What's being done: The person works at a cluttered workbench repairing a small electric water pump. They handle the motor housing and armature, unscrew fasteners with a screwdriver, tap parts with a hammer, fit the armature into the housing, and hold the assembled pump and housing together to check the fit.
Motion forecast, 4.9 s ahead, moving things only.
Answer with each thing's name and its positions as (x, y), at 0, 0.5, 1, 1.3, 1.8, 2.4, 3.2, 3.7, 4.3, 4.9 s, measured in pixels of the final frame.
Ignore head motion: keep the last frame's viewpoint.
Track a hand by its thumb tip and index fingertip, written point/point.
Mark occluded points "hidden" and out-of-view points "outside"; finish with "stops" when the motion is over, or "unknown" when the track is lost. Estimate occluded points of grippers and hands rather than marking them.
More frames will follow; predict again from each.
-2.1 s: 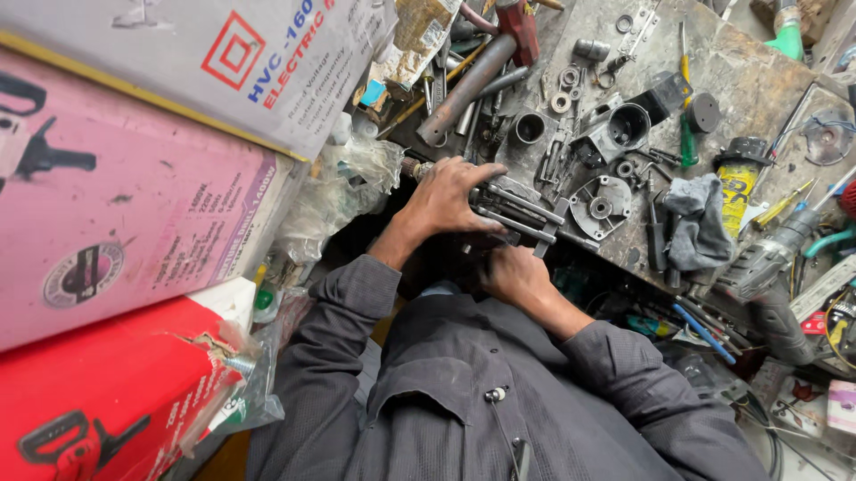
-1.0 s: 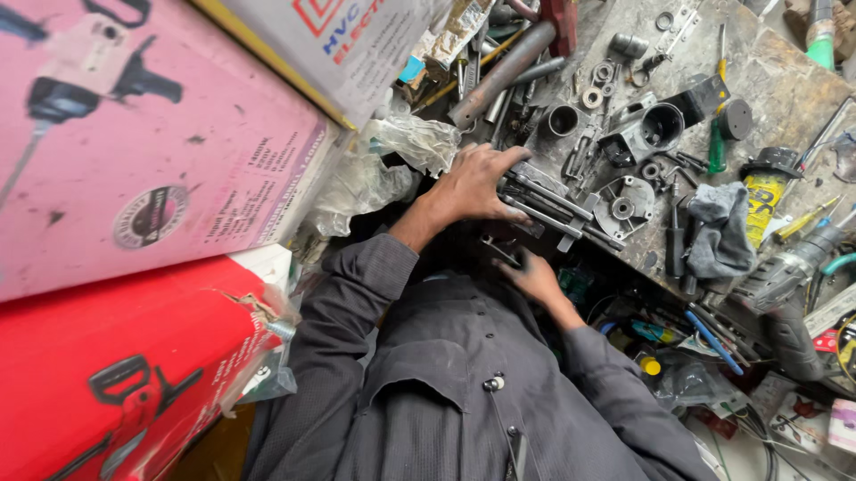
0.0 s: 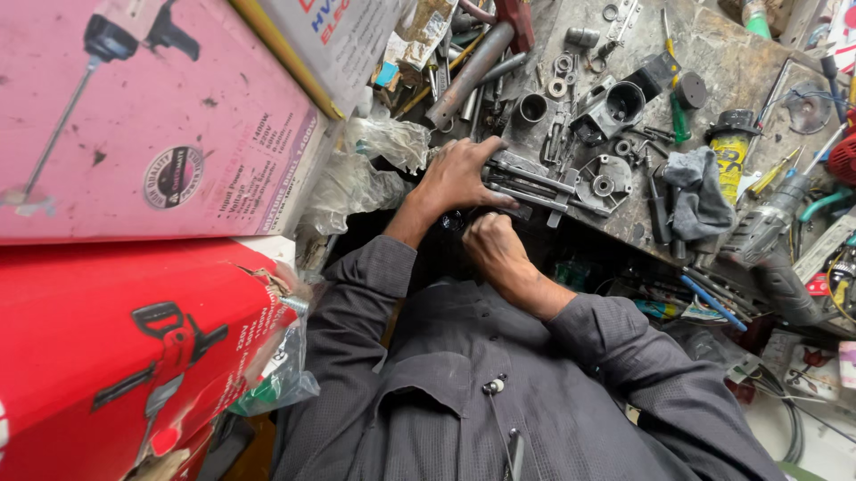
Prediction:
metal bearing puller: (532, 186) (523, 192) (509, 189) (502, 186) (500, 186) (515, 187) (527, 189) (522, 181) (525, 187) (517, 185)
slim socket wrench with dark handle: hidden hidden (551, 254) (583, 260) (564, 264) (583, 252) (602, 201) (571, 245) (582, 245) (575, 223)
motor armature with white fan: (439, 158) (425, 158) (417, 156) (413, 155) (412, 154) (421, 156) (427, 157) (422, 152) stops
left hand: (514, 209)/(500, 145) (504, 208)/(493, 148) (491, 207)/(484, 146) (486, 204)/(480, 143) (485, 204)/(479, 143) (498, 204)/(487, 144) (507, 209)/(490, 149) (504, 198)/(482, 141) (508, 205)/(486, 150) (500, 203)/(481, 147)
right hand: (486, 241)/(493, 241) (507, 249)/(506, 244) (551, 259)/(556, 250) (586, 273)/(585, 267) (575, 251)/(558, 252) (561, 275)/(567, 245) (620, 150)/(611, 146) (574, 242)/(556, 256) (579, 237)/(585, 230) (583, 221)/(579, 204)

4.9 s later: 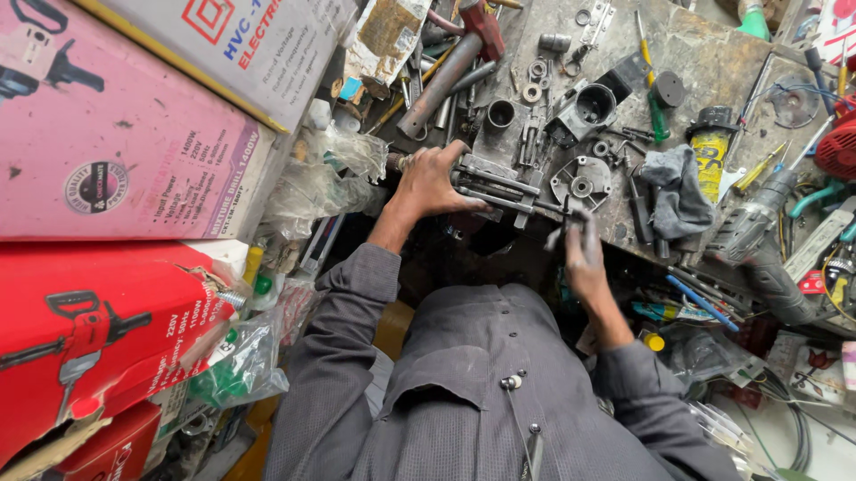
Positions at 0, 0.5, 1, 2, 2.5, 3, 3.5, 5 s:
slim socket wrench with dark handle: (560, 224) (575, 188) (555, 259) (556, 243) (566, 236) (574, 188) (555, 257) (561, 240)
right hand: (569, 222)/(564, 205) (588, 150)/(593, 140) (538, 296)/(573, 248) (551, 239)/(550, 229) (563, 240)/(570, 215) (583, 141)/(581, 142) (540, 295)/(569, 245) (568, 224)/(554, 220)

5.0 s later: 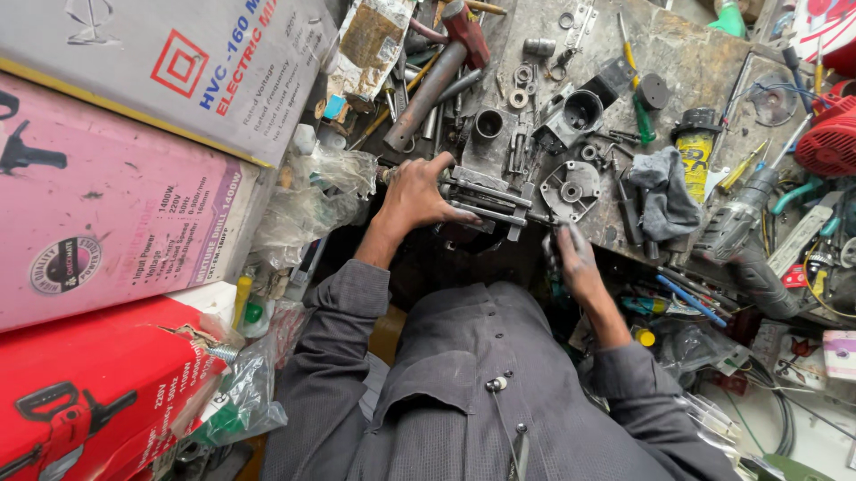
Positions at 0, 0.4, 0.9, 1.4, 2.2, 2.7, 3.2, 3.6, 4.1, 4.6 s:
metal bearing puller: (490, 202) (495, 199) (496, 200) (496, 200) (495, 208) (492, 206) (475, 202) (476, 202) (487, 207) (473, 196)
slim socket wrench with dark handle: (552, 242) (533, 262) (494, 274) (486, 264) (480, 261) (477, 260) (540, 245) (517, 205) (552, 211) (564, 199)
motor armature with white fan: (391, 176) (393, 174) (395, 174) (396, 175) (396, 184) (393, 185) (389, 190) (427, 187) (430, 192) (403, 191)
left hand: (474, 221)/(448, 166) (476, 221)/(450, 163) (480, 222)/(453, 161) (481, 223)/(453, 163) (474, 232)/(453, 171) (476, 229)/(452, 176) (470, 215)/(445, 179) (470, 213)/(449, 177) (460, 217)/(450, 195) (435, 202)/(421, 195)
right hand: (559, 226)/(545, 223) (532, 259)/(521, 274) (503, 283)/(503, 287) (497, 269)/(494, 288) (390, 227)/(384, 225) (483, 265)/(486, 257) (525, 259)/(525, 253) (496, 208)/(490, 213) (514, 216)/(524, 206) (500, 202)/(525, 182)

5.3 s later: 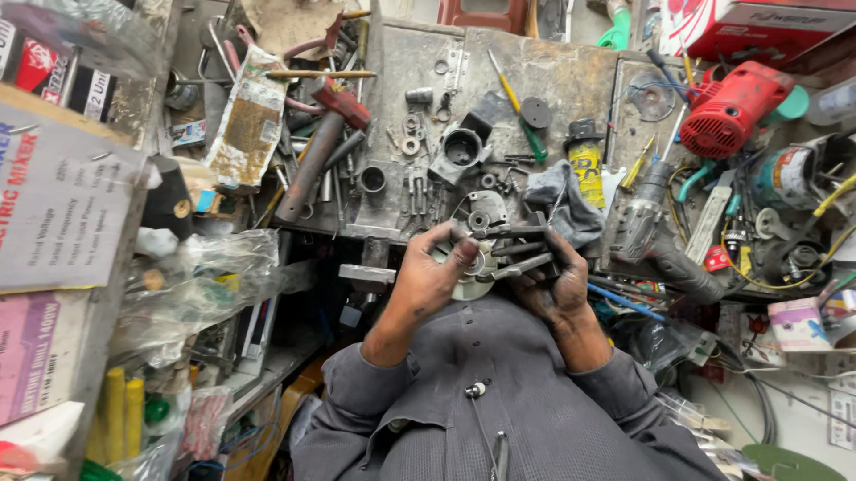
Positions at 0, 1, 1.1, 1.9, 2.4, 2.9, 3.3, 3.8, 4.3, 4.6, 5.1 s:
metal bearing puller: (524, 249) (627, 154) (628, 152) stops
slim socket wrench with dark handle: (555, 214) (605, 190) (606, 191) hidden hidden hidden hidden hidden hidden hidden hidden
motor armature with white fan: (467, 269) (525, 224) (528, 224) (537, 208) (549, 217) (555, 216) (563, 222) stops
small ball bearing: hidden (527, 220) (531, 220) (542, 199) (555, 211) (562, 209) (575, 210) (580, 213) (610, 185) (604, 193) (614, 208)
left hand: (474, 245)/(467, 255) (540, 231)/(526, 209) (544, 235)/(529, 211) (545, 215)/(535, 200) (552, 228)/(546, 204) (560, 227)/(552, 202) (567, 230)/(561, 202) (573, 233)/(573, 203) (577, 231)/(567, 206) (566, 233)/(560, 208) (569, 232)/(563, 212)
right hand: (554, 229)/(524, 232) (618, 193)/(617, 158) (613, 195)/(615, 161) (620, 198)/(621, 176) (602, 210)/(612, 186) (593, 209)/(592, 184) (576, 226)/(573, 196) (587, 227)/(585, 195) (628, 184)/(619, 170) (615, 196)/(607, 183) (616, 207)/(604, 207)

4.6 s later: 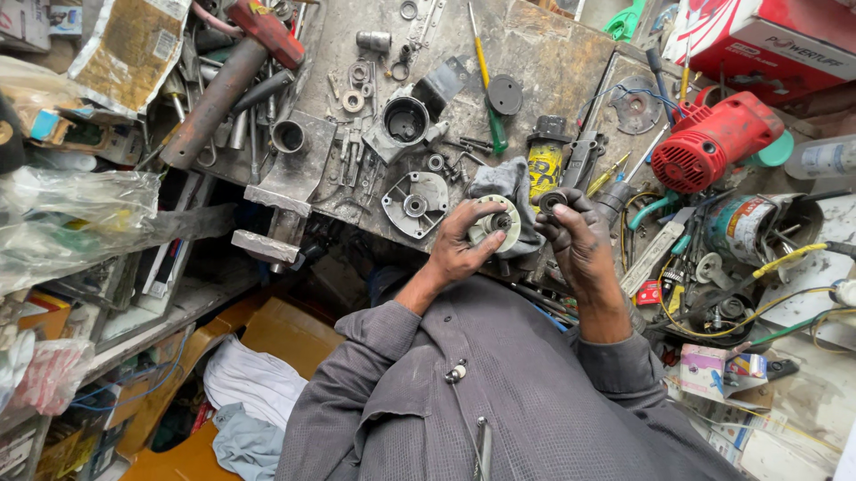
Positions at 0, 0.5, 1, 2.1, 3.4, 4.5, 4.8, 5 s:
motor armature with white fan: (494, 223) (498, 226) (489, 225) (498, 222) (521, 244) (527, 232) stops
small ball bearing: (552, 202) (558, 219) (572, 214) hidden hidden hidden hidden hidden
left hand: (501, 237)/(501, 209) (504, 236)/(504, 214) (496, 235)/(494, 212) (489, 224)/(488, 199) (484, 250)/(488, 228) (435, 212)/(422, 183) (443, 234)/(422, 178) (439, 224)/(415, 171)
right hand: (562, 208)/(558, 191) (560, 219)/(550, 215) (576, 215)/(564, 212) (485, 253)/(499, 208) (519, 272)/(528, 224) (519, 261)/(518, 242) (534, 257)/(527, 239) (533, 258)/(524, 243)

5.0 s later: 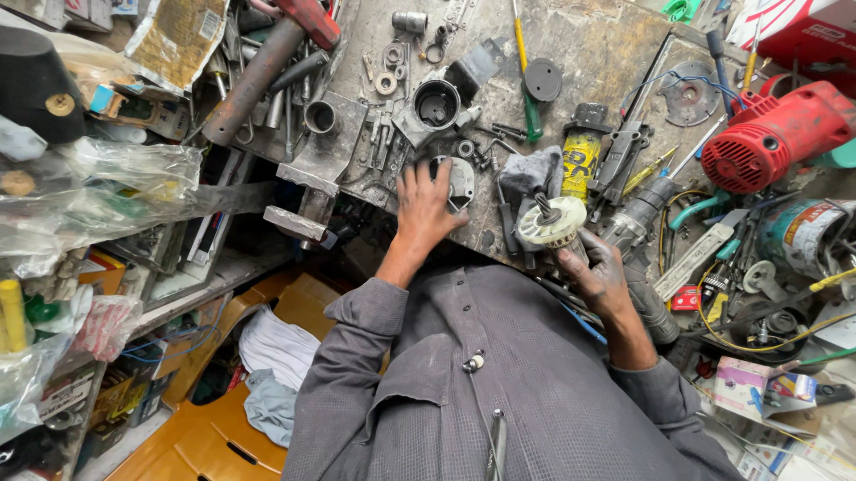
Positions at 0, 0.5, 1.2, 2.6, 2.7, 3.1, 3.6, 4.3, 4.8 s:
motor armature with white fan: (556, 227) (548, 233) (534, 243) (529, 239) (527, 239) (527, 247) (560, 270) (563, 275) (565, 278)
gray metal end plate: (449, 184) (442, 191) (450, 199) (484, 209) (483, 210) (483, 222) (509, 247) (527, 273) (512, 258)
left hand: (466, 214)/(446, 159) (401, 191)/(441, 172) (409, 200)/(466, 177) (484, 225)/(485, 191) (479, 229)/(488, 192) (486, 261)/(496, 213) (525, 304)/(493, 190) (546, 332)/(520, 213) (527, 312)/(502, 197)
right hand: (561, 255)/(554, 239) (558, 262)/(555, 233) (540, 267)/(541, 235) (523, 263)/(537, 225) (523, 264)/(536, 224) (522, 275)/(529, 232) (540, 288)/(547, 243) (547, 288)/(544, 261) (547, 296)/(547, 253)

